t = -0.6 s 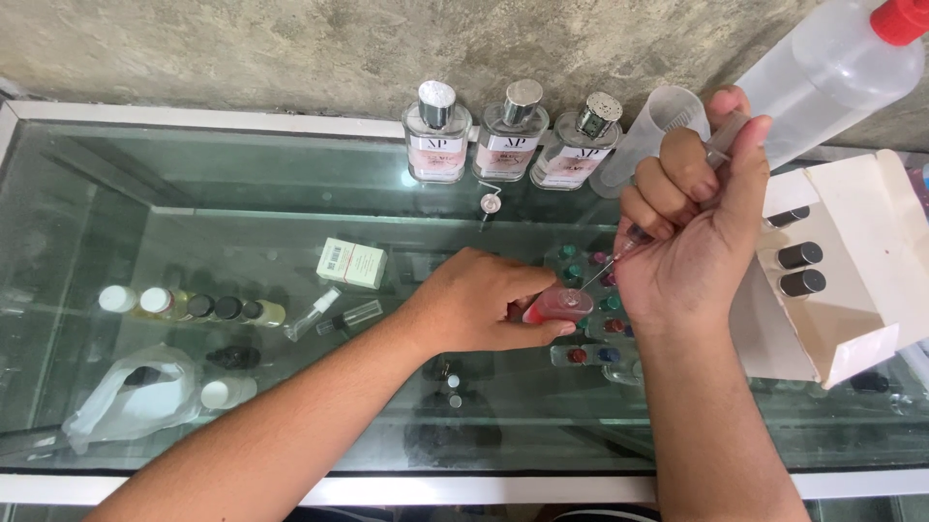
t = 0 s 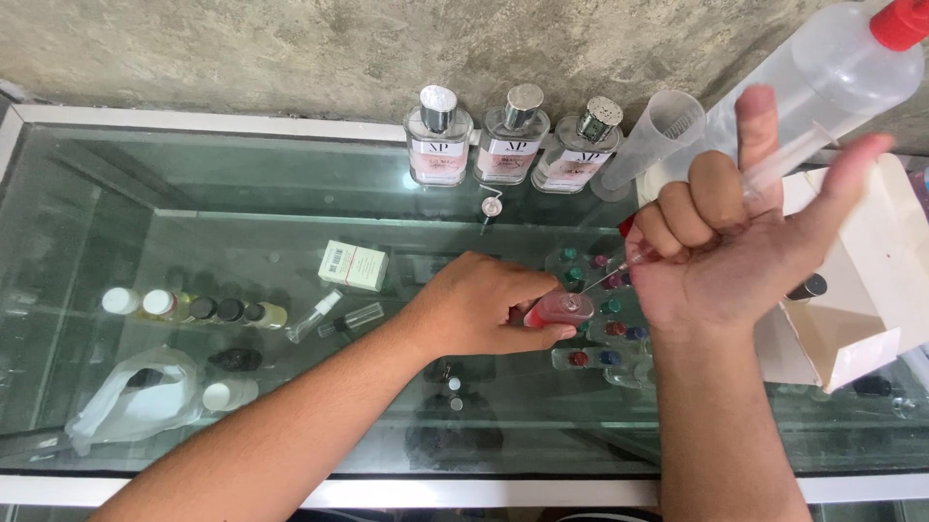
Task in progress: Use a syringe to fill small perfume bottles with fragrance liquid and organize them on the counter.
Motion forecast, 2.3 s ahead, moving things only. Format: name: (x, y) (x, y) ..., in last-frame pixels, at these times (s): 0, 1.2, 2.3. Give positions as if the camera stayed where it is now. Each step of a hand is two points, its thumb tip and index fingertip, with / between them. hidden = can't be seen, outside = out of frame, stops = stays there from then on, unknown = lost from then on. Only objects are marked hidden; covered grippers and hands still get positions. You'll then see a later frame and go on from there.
clear plastic syringe: (711, 207) (675, 210) (714, 230)
right hand: (872, 166)/(742, 99) (752, 157)/(718, 116) (818, 180)/(767, 205)

